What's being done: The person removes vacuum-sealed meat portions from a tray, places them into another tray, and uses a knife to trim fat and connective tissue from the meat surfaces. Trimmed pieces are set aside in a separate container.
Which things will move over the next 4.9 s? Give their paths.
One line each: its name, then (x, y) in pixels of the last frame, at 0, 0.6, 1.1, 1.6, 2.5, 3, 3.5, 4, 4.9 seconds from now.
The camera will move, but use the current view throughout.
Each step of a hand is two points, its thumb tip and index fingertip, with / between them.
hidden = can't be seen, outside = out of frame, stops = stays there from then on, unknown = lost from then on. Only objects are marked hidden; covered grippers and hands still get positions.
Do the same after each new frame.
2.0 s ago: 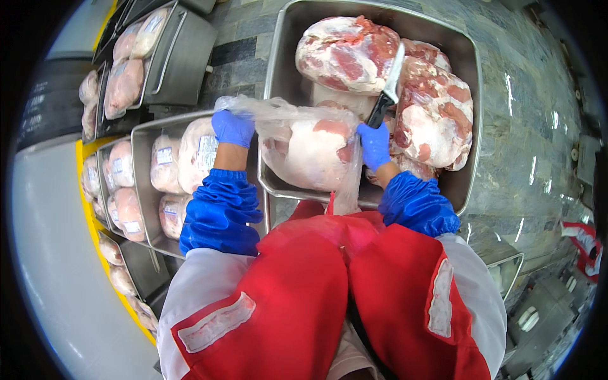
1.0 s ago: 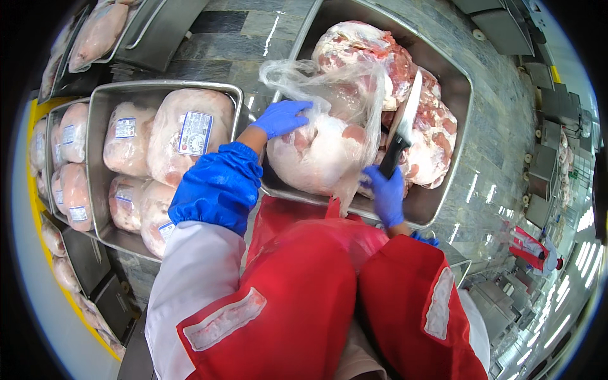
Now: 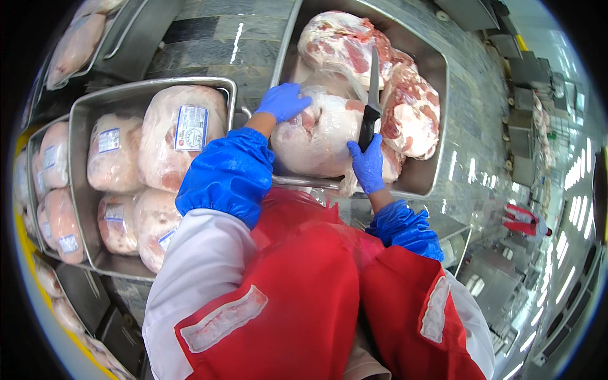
black-handled knife: (372, 100) (336, 144) (313, 142) (358, 165) (409, 172) (410, 173) (400, 173) (375, 170) (389, 160)
large pale pork leg: (317, 136) (319, 137) (323, 134) (330, 135) (368, 143) (359, 140) stops
clear plastic wrap: (328, 84) (326, 85) (331, 84) (336, 87) (372, 102) (340, 96) (339, 96) stops
left hand: (310, 99)/(296, 97) (302, 96)/(298, 98) (305, 98)/(298, 97) (299, 101)/(305, 97) (366, 101)/(365, 102) (349, 112)/(346, 110) stops
right hand: (350, 144)/(368, 138) (372, 196)/(360, 154) (318, 192)/(320, 164) (378, 216)/(381, 184) (419, 211)/(425, 187) (421, 224)/(427, 192) (397, 230)/(411, 197) (359, 221)/(378, 195) (380, 199)/(394, 170)

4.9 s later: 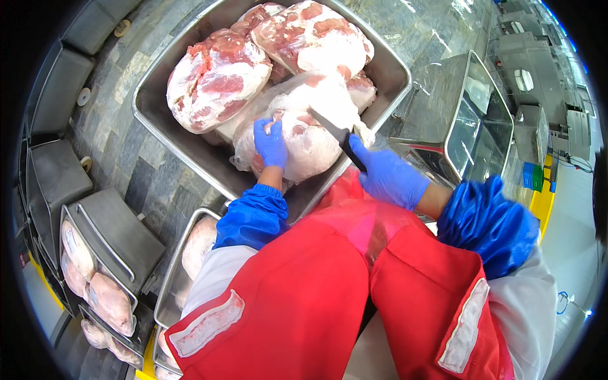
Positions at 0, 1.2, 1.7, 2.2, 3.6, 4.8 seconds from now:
black-handled knife: (338, 134) (321, 127) (305, 105) (321, 124) (322, 117) (320, 118)
clear plastic wrap: (251, 125) (244, 135) (244, 135) (243, 134) (244, 137) (244, 131)
left hand: (278, 122)/(272, 122) (269, 127)/(265, 129) (271, 123)/(265, 127) (267, 127)/(261, 131) stops
right hand: (366, 172)/(351, 136) (359, 167)/(342, 135) (339, 113)/(334, 111) (356, 152)/(339, 120) (368, 131)/(337, 115) (357, 140)/(339, 114)

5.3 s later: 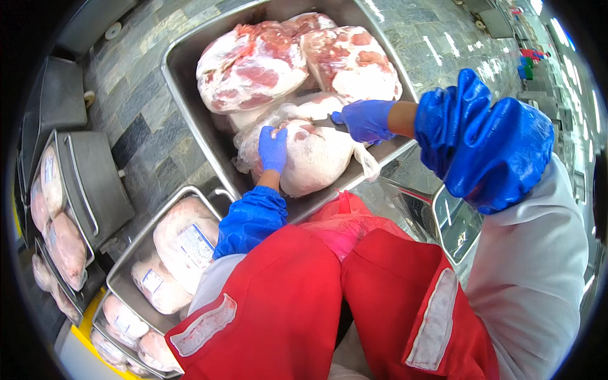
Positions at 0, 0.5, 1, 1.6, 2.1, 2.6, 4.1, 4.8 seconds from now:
black-handled knife: (329, 123) (337, 134) (338, 141) (330, 129) (335, 139) (345, 134) (333, 130) (339, 134)
left hand: (283, 131)/(274, 133) (283, 133)/(275, 138) (283, 133)/(275, 136) (282, 132)/(273, 134) (283, 134)/(274, 137) (282, 134)/(274, 137) (285, 132)/(275, 134) (285, 103)/(284, 109)
right hand: (354, 135)/(353, 135) (367, 154)/(347, 129) (370, 171)/(352, 143) (359, 150)/(347, 132) (366, 166)/(355, 139) (378, 158)/(362, 127) (358, 151)/(344, 125) (372, 159)/(352, 128)

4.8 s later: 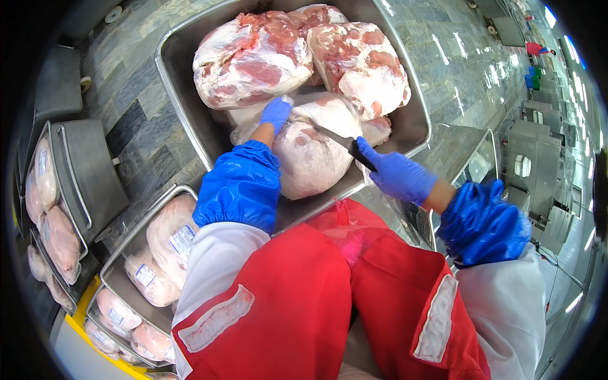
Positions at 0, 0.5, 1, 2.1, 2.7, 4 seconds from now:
black-handled knife: (346, 142) (339, 145) (344, 144) (336, 137) (314, 125) (338, 134)
clear plastic wrap: (258, 120) (254, 125) (253, 126) (251, 127) (255, 133) (249, 127)
left hand: (290, 99)/(289, 104) (287, 102)/(286, 107) (284, 111)/(282, 112) (282, 107)/(283, 113) (283, 111)/(286, 115) (286, 119)/(279, 109)
right hand: (378, 172)/(360, 138) (363, 177)/(355, 142) (372, 176)/(362, 141) (362, 163)/(349, 130) (342, 144)/(325, 118) (359, 163)/(358, 143)

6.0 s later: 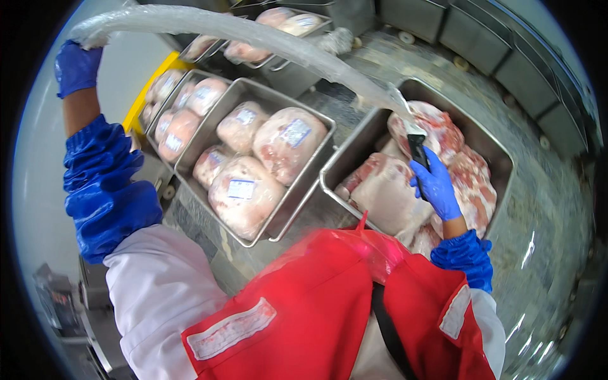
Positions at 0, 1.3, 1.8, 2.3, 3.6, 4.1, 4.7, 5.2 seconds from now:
black-handled knife: (412, 131) (296, 216) (281, 299) (244, 337) (424, 208) (456, 190) (467, 135) (467, 108)
large pale pork leg: (391, 195) (391, 195) (391, 195) (391, 195) (391, 195) (400, 189) (393, 158) (412, 172)
clear plastic wrap: (242, 30) (267, 211) (260, 310) (255, 358) hidden hidden hidden hidden
clear plastic wrap: (385, 190) (385, 190) (385, 190) (385, 190) (385, 190) (394, 175) (415, 128) (417, 102)
left hand: (98, 36)/(85, 35) (232, 206)/(240, 199) (242, 324)/(245, 321) (255, 354)/(231, 353) (376, 239)/(384, 223) (417, 173)/(429, 160) (407, 68)/(416, 72) (391, 39)/(400, 41)
right hand: (414, 164)/(419, 148) (301, 227)/(298, 214) (284, 296)/(284, 295) (253, 332)/(257, 328) (403, 225)/(406, 222) (435, 204)/(439, 202) (448, 154)/(450, 152) (448, 130)/(449, 130)

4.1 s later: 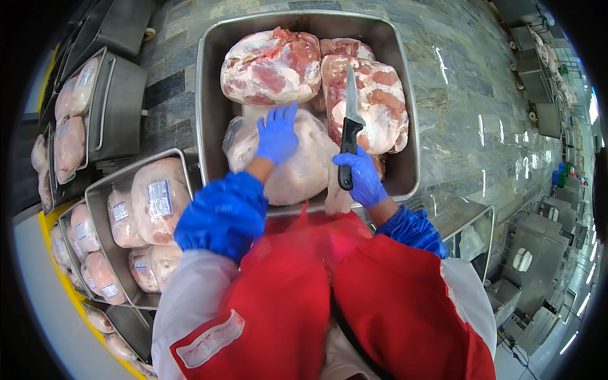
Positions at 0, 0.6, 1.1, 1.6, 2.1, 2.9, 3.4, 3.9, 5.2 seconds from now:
black-handled knife: (351, 122) (322, 69) (293, 65) (267, 58) (342, 113) (354, 180) (367, 190) (351, 174) (348, 168)
large pale pork leg: (289, 159) (252, 178) (284, 198) (312, 179) (312, 179) (312, 179) (313, 177) (310, 178) (307, 175)
clear plastic wrap: (271, 152) (242, 129) (205, 125) (277, 160) (141, 139) (219, 154) (217, 156) stops
left hand: (292, 127)/(293, 104) (169, 60)/(184, 52) (106, 69)/(120, 55) (292, 189)/(294, 176) (71, 146)/(65, 122) (207, 159)/(187, 151) (305, 153)/(304, 148) (271, 155)/(272, 139) (270, 175)/(266, 161)
right hand: (337, 158)/(341, 149) (312, 118)/(313, 108) (286, 142)/(287, 128) (257, 121)/(242, 97) (352, 159)/(349, 149) (382, 215)/(380, 194) (400, 225)/(392, 194) (391, 192)/(367, 172) (391, 189)/(375, 170)

